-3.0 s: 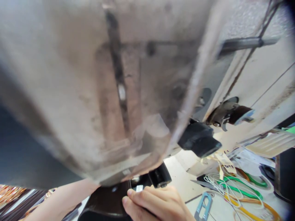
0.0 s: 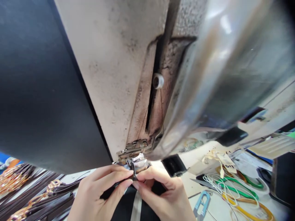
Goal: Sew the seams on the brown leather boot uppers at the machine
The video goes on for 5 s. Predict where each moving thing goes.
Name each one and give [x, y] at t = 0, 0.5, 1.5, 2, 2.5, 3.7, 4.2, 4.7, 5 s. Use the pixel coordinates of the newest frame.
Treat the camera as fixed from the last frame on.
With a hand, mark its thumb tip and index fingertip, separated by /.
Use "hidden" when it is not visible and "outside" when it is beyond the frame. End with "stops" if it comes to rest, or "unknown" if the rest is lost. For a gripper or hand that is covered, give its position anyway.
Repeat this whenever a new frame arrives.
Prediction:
dark brown leather boot upper: [134, 203] [134, 201] [133, 199] [134, 194] [138, 193] [133, 194] [134, 201] [127, 211] [123, 214]
right hand: [136, 181]/[137, 183] [138, 179]/[134, 180] [144, 177]/[134, 175] [141, 180]/[133, 178] [167, 149]/[163, 153] [156, 171]/[135, 162] [164, 184]/[153, 191] [140, 197]/[134, 199] [140, 205]/[137, 205]

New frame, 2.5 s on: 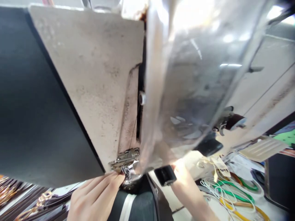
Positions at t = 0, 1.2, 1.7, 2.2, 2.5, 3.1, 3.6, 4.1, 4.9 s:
dark brown leather boot upper: [134, 204] [129, 205] [129, 213] outside outside outside outside outside outside
left hand: [114, 191]/[121, 179] [116, 176]/[117, 186] unknown
right hand: [163, 156]/[158, 159] [152, 178]/[130, 170] [160, 193]/[148, 201] [135, 208]/[129, 211] [136, 216]/[133, 217] [130, 190]/[129, 194] [134, 188]/[135, 199] [138, 178]/[130, 190] [133, 198]/[132, 196]

